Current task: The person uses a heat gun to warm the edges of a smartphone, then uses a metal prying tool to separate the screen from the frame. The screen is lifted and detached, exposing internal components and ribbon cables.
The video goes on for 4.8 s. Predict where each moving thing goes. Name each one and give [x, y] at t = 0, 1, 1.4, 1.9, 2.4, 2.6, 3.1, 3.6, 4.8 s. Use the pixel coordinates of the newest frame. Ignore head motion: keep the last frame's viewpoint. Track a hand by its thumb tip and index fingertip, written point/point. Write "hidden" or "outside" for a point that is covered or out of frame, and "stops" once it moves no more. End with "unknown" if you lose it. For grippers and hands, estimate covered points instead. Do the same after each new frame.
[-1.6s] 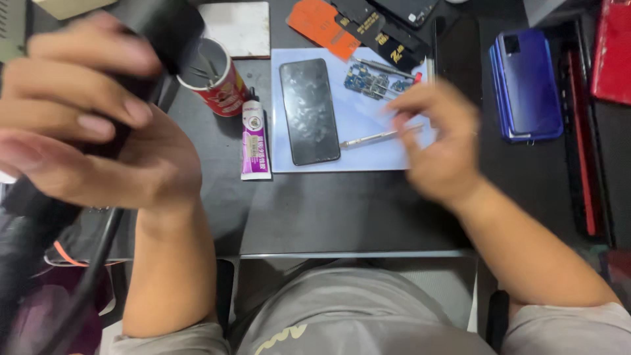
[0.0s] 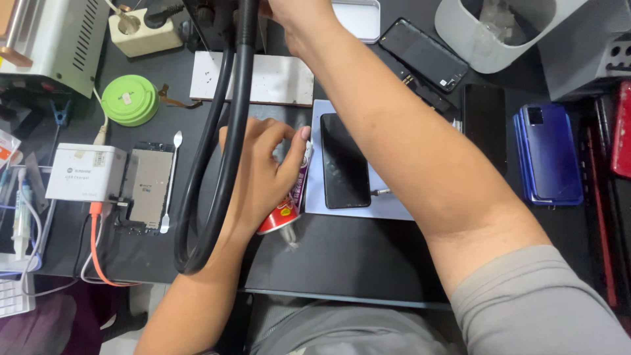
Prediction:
black heat gun with hose: [246, 30] [277, 38] [270, 53] [257, 80] [257, 80] [272, 79] [292, 72] stops
red cylindrical can: [279, 214] [246, 185] [246, 185] [250, 193] [267, 148] [258, 123] [255, 120] [248, 118] [162, 60]
left hand: [306, 132]/[292, 143] [337, 232]/[333, 218] [326, 227]/[324, 221] [277, 213]/[286, 208] [294, 223]/[297, 217] [313, 231]/[318, 223] [308, 231]/[295, 210] [264, 138]/[221, 85] [174, 74]/[133, 44]
right hand: outside outside/[277, 3] unknown

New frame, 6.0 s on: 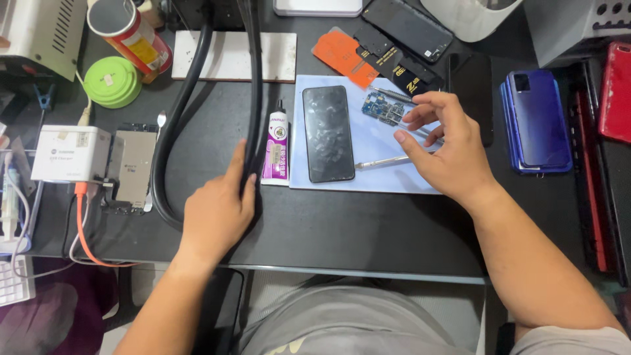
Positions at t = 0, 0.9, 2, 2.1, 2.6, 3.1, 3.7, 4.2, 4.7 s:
black heat gun with hose: [255, 54] [271, 75] stops
black smartphone: [328, 133] [328, 133] [332, 137] [335, 138] [364, 154] [367, 158] [366, 160] [358, 147] [356, 151]
silver metal prying tool: [389, 162] [389, 162] [391, 155] [400, 147] [438, 104] [410, 75] [413, 81] [429, 78] [402, 91]
purple and white glue tube: [277, 148] [288, 150] [290, 133] stops
left hand: [252, 178]/[239, 138] [312, 168]/[292, 128] [330, 163]/[362, 149] [327, 170]/[365, 149] [362, 189]/[392, 143] [369, 192]/[388, 136] [365, 195]/[385, 139] [372, 173]/[379, 125] [365, 176]/[379, 135]
right hand: [399, 135]/[417, 100] [393, 166]/[394, 141] [401, 160]/[400, 148] [407, 152]/[408, 138] [423, 124]/[434, 104] [403, 107]/[415, 66] [400, 113]/[398, 101] [407, 107]/[412, 91] [392, 120]/[389, 101]

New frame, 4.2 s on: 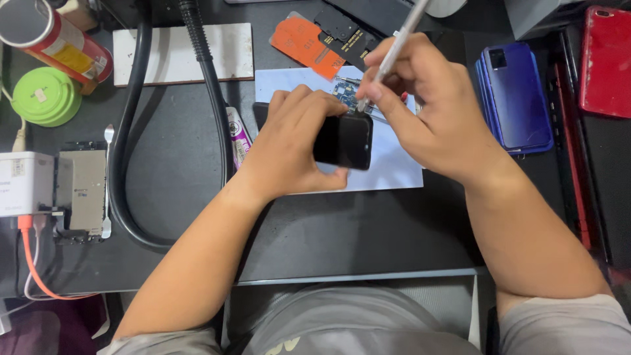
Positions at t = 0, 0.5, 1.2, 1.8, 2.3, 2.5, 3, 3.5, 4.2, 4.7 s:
black smartphone: [325, 136] [324, 138] [325, 141] [325, 148] [323, 149] [322, 150] [321, 150] [322, 147] [326, 153] [328, 151]
silver metal prying tool: [393, 51] [365, 68] [377, 60] [378, 57] [377, 59] [377, 60] [380, 61] [382, 62] [382, 65] [411, 67]
left hand: [342, 168]/[342, 113] [338, 168]/[346, 122] [342, 172]/[348, 125] [342, 188]/[340, 124] [337, 192]/[336, 128] [337, 192]/[336, 129] [338, 194]/[336, 128] [341, 190]/[334, 116] [344, 195]/[335, 130] [345, 188]/[333, 126]
right hand: [371, 90]/[376, 68] [358, 104]/[352, 81] [366, 99]/[362, 85] [367, 86]/[366, 72] [365, 85]/[365, 68] [364, 84]/[366, 69] [368, 86]/[370, 75] [366, 85]/[374, 72] [367, 94]/[374, 79] [376, 104]/[395, 75]

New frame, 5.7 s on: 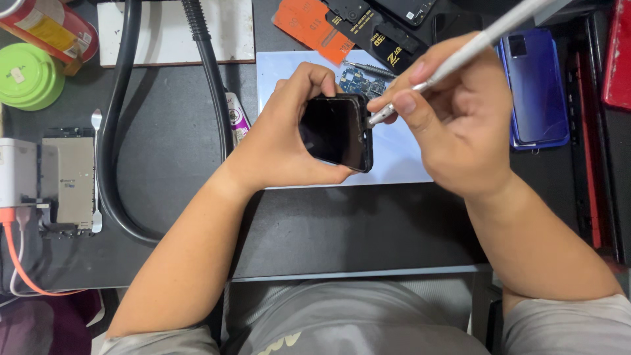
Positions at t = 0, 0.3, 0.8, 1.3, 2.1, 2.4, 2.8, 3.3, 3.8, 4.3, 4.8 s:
black smartphone: [331, 130] [335, 129] [331, 126] [334, 126] [323, 116] [324, 112] [326, 115] [326, 116] [330, 109] [327, 106] [325, 107]
silver metal prying tool: [456, 61] [474, 102] [486, 122] [436, 160] [439, 66] [471, 115] [450, 69] [434, 67] [467, 105] [466, 88] [442, 72]
left hand: [352, 171]/[328, 102] [354, 166]/[330, 100] [353, 164]/[320, 100] [355, 161]/[325, 97] [346, 159]/[311, 92] [351, 152]/[311, 87] [350, 157]/[314, 91] [350, 159]/[314, 93] [353, 149]/[313, 88] stops
right hand: [399, 96]/[424, 77] [403, 118]/[430, 98] [402, 130]/[437, 111] [383, 142]/[399, 130] [409, 87]/[427, 75] [394, 121]/[426, 104] [399, 104]/[422, 86] [401, 97]/[417, 81] [394, 118]/[418, 98] [398, 114]/[424, 97] [406, 95]/[426, 82]

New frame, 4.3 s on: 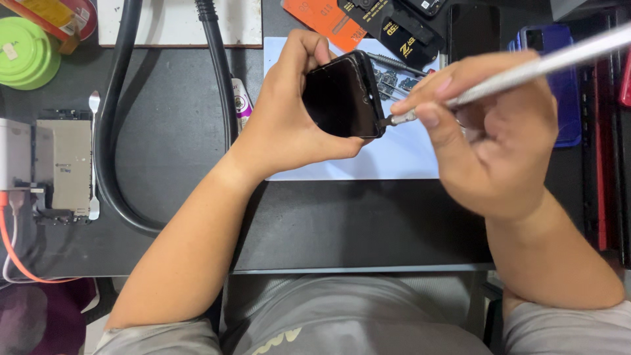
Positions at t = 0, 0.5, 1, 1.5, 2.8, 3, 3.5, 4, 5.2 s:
black smartphone: [339, 96] [337, 97] [336, 97] [336, 95] [314, 72] [307, 72] [305, 73] [303, 68] [299, 69]
silver metal prying tool: [498, 83] [470, 64] [462, 63] [471, 65] [425, 156] [417, 153] [435, 113] [427, 110] [408, 113]
left hand: [365, 137]/[323, 73] [364, 140]/[323, 73] [363, 139]/[322, 73] [362, 139]/[322, 70] [352, 86]/[293, 55] [346, 74]/[287, 59] [333, 68]/[286, 57] [322, 66]/[287, 51] [307, 65]/[288, 41]
right hand: [419, 108]/[450, 91] [429, 88]/[451, 73] [424, 84]/[448, 71] [415, 96]/[437, 83] [383, 131]/[412, 125] [371, 132]/[400, 126] [391, 109]/[421, 96] [381, 114]/[411, 99] [369, 113]/[394, 100]

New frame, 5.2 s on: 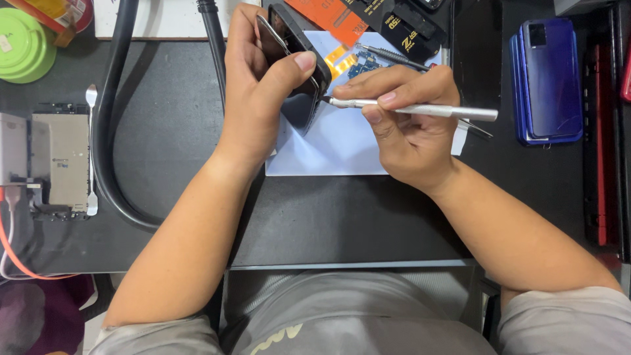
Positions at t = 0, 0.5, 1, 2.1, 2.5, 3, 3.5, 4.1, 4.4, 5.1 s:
black smartphone: [296, 61] [298, 59] [291, 60] [292, 58] [285, 56] [288, 57] [293, 54] [287, 56] [286, 56] [308, 69]
silver metal prying tool: [406, 106] [411, 103] [384, 147] [388, 103] [362, 147] [371, 107] [377, 118] [368, 82] [370, 82] [370, 113]
left hand: [304, 58]/[285, 32] [303, 62]/[292, 21] [298, 52]/[272, 30] [286, 60]/[277, 17] [285, 45]/[261, 21] [272, 54]/[262, 26] [269, 50]/[268, 39] [261, 49]/[262, 36] [258, 51]/[262, 40] [282, 74]/[306, 35]
right hand: [367, 107]/[393, 93] [369, 104]/[395, 87] [347, 128]/[363, 123] [345, 113]/[366, 99] [329, 128]/[342, 125] [335, 115]/[352, 105] [350, 117]/[363, 108] [367, 90]/[374, 78] [369, 99]/[375, 82] [327, 153]/[380, 45]

